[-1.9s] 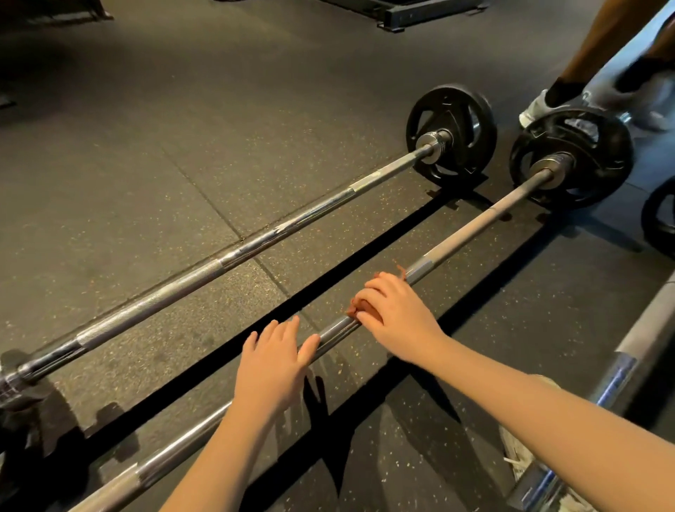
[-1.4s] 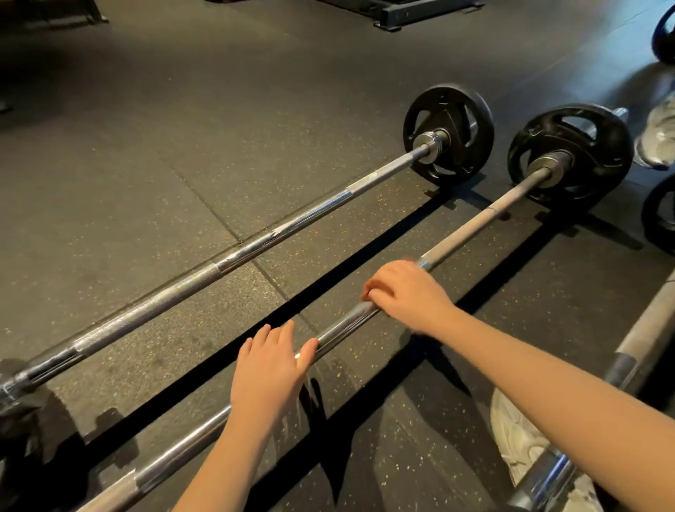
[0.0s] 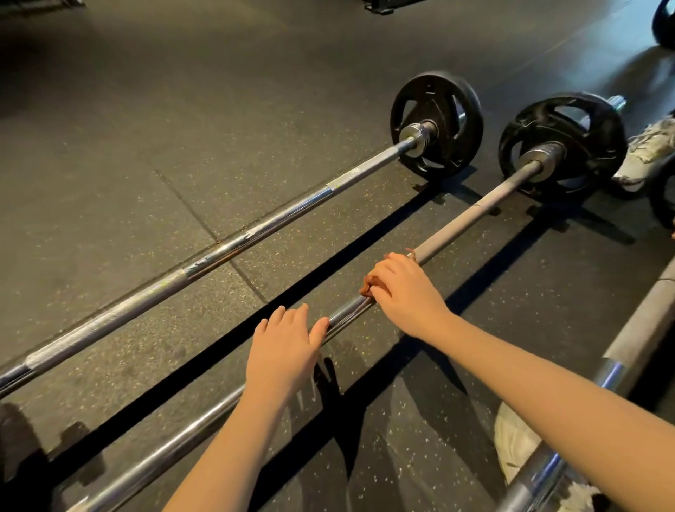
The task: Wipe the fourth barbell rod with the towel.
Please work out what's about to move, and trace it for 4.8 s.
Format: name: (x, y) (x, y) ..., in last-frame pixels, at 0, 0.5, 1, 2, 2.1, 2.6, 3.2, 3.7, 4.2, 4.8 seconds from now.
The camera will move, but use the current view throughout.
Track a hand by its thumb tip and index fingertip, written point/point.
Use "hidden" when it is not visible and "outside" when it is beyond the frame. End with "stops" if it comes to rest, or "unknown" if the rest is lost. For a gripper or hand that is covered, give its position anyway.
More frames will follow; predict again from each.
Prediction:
small reddish-brown towel: (372, 284) (380, 272) (375, 281) (375, 274) (376, 273) (374, 272) (375, 267) (374, 281) (385, 262) (386, 275)
left hand: (325, 317)/(306, 308) (324, 319)/(304, 311) (324, 319)/(303, 305) (325, 318)/(303, 301) (325, 319)/(302, 302) (324, 319)/(301, 302) (329, 318)/(302, 301) (328, 318)/(304, 300) (326, 319)/(303, 298) (322, 322)/(306, 292)
right hand: (372, 284)/(370, 284) (377, 269)/(378, 272) (373, 280)/(371, 277) (375, 273)/(379, 276) (375, 272)/(383, 278) (374, 271)/(377, 275) (372, 262)/(380, 267) (373, 283)/(374, 282) (389, 259)/(390, 266) (390, 276)/(386, 278)

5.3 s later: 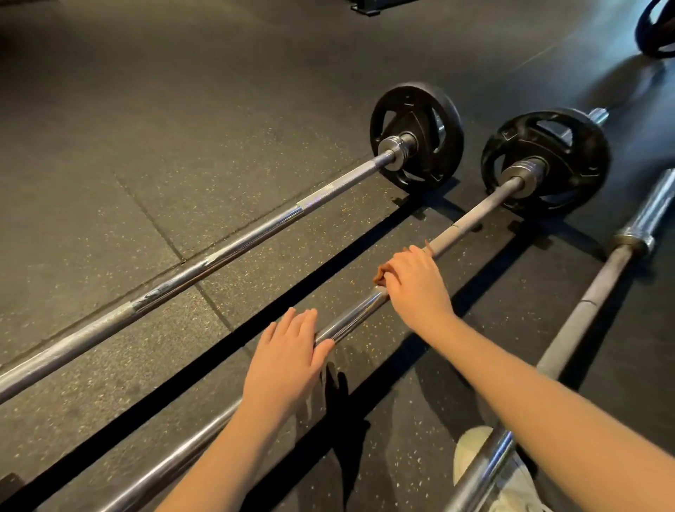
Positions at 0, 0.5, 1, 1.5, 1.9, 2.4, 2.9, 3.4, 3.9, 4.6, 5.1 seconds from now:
small reddish-brown towel: (383, 274) (381, 285) (383, 284) (402, 258) (407, 258) (402, 267) (425, 248) (435, 234) (428, 245) (445, 217) (455, 219)
left hand: (331, 340)/(316, 303) (334, 336)/(313, 308) (344, 336)/(308, 303) (374, 316)/(351, 281) (379, 315)/(350, 285) (408, 311)/(385, 268) (412, 290)/(388, 256) (414, 291)/(387, 256) (414, 290)/(385, 260) (431, 276)/(407, 242) (434, 259)/(411, 234)
right hand: (386, 271)/(383, 278) (383, 289)/(376, 294) (388, 282)/(381, 284) (399, 261)/(396, 262) (404, 267)/(398, 264) (410, 276)/(398, 273) (432, 245)/(423, 248) (439, 236)/(429, 237) (433, 252)/(421, 251) (448, 214)/(441, 223) (459, 220)/(451, 223)

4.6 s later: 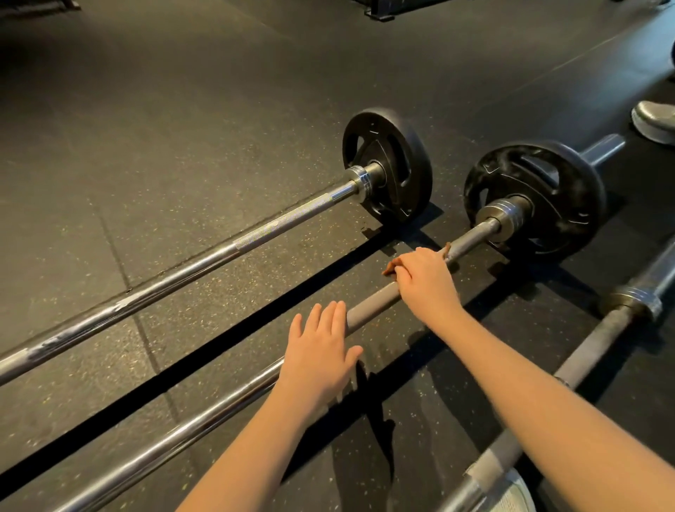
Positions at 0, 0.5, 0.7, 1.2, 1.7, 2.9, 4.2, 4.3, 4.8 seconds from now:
small reddish-brown towel: (394, 266) (407, 268) (401, 276) (400, 267) (424, 249) (423, 255) (420, 265) (425, 252) (452, 261)
left hand: (360, 339)/(342, 295) (371, 317)/(353, 283) (370, 317)/(356, 288) (372, 316)/(356, 288) (371, 319)/(355, 292) (371, 318)/(345, 289) (407, 303)/(377, 270) (411, 302)/(381, 268) (421, 293)/(395, 260)
right hand: (397, 264)/(390, 272) (410, 271)/(403, 271) (408, 278)/(399, 281) (405, 267)/(399, 269) (428, 247)/(423, 253) (423, 264)/(417, 261) (414, 267)/(411, 267) (420, 253)/(417, 255) (437, 221)/(436, 228)

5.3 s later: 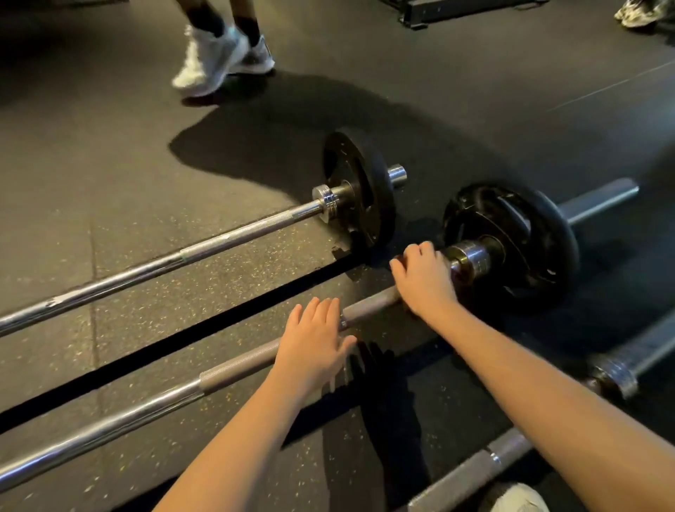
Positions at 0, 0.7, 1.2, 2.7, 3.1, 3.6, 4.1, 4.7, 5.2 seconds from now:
small reddish-brown towel: (402, 261) (400, 293) (388, 291) (416, 272) (420, 276) (423, 286) (438, 286) (465, 247) (464, 253)
left hand: (354, 330)/(338, 294) (360, 317)/(349, 283) (360, 317)/(348, 286) (398, 311)/(381, 270) (398, 311)/(381, 271) (398, 311)/(382, 273) (392, 312)/(374, 276) (426, 291)/(408, 266) (425, 291)/(412, 264)
right hand: (397, 259)/(406, 257) (388, 264)/(393, 268) (386, 282)/(387, 283) (415, 272)/(416, 265) (413, 267)/(416, 262) (426, 293)/(420, 276) (430, 285)/(434, 267) (461, 255)/(456, 245) (469, 271)/(463, 241)

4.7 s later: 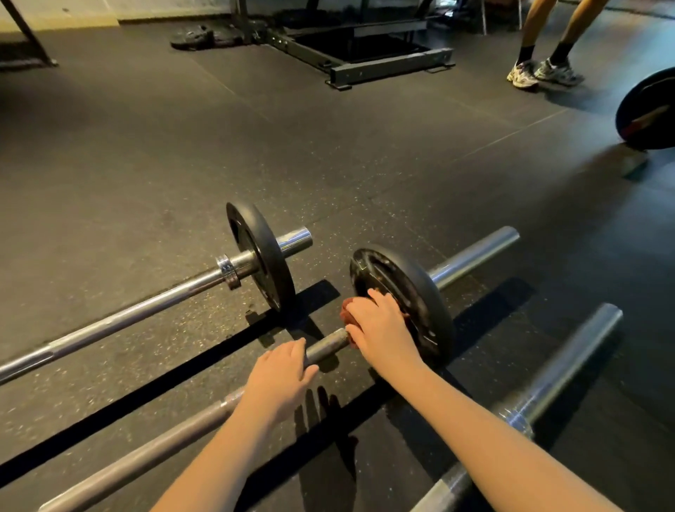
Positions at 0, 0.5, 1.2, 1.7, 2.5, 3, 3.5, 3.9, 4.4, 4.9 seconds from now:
small reddish-brown towel: (350, 312) (355, 316) (377, 335) (386, 335) (348, 308) (350, 307) (355, 308) (354, 307) (353, 310) (362, 317)
left hand: (319, 360)/(305, 333) (317, 360)/(308, 331) (315, 367)/(298, 334) (313, 378)/(308, 346) (316, 358)/(306, 323) (323, 354)/(313, 324) (323, 352)/(314, 323) (323, 353)/(314, 324) (321, 354)/(309, 327) (321, 356)/(308, 328)
right hand: (346, 322)/(343, 310) (360, 334)/(354, 304) (374, 337)/(370, 324) (382, 330)/(380, 318) (348, 319)/(346, 300) (347, 320)/(347, 311) (356, 331)/(358, 309) (350, 328)/(351, 306) (350, 332)/(349, 306) (365, 335)/(358, 322)

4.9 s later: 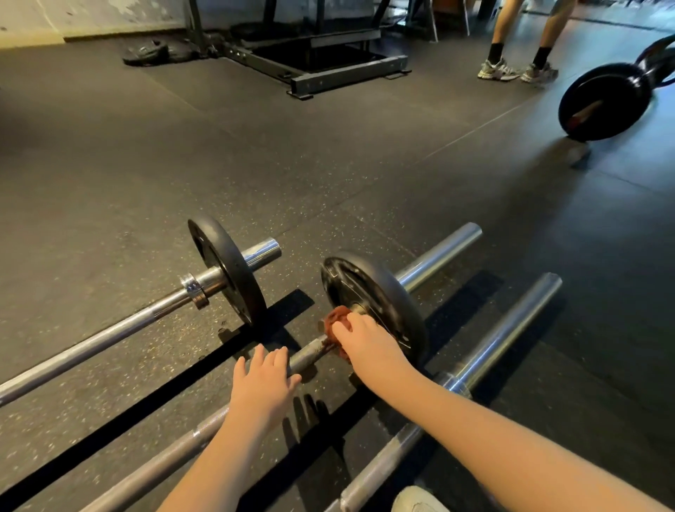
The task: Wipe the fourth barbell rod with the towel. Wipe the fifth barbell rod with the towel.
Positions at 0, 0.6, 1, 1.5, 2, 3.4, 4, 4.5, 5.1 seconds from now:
small reddish-brown towel: (336, 323) (325, 315) (325, 318) (408, 277) (410, 263) (398, 276) (402, 268) (413, 262) (418, 259)
left hand: (298, 367)/(283, 340) (297, 363)/(283, 334) (293, 371)/(280, 341) (349, 320)/(329, 292) (380, 261)/(355, 246) (378, 252)/(352, 234) (377, 254)/(351, 240) (385, 256)/(360, 235) (400, 254)/(375, 235)
right hand: (341, 341)/(333, 328) (324, 335)/(320, 310) (329, 336)/(320, 316) (404, 275)/(399, 264) (405, 257)/(402, 244) (396, 276)/(391, 269) (396, 284)/(391, 270) (415, 267)/(404, 255) (417, 272)/(409, 261)

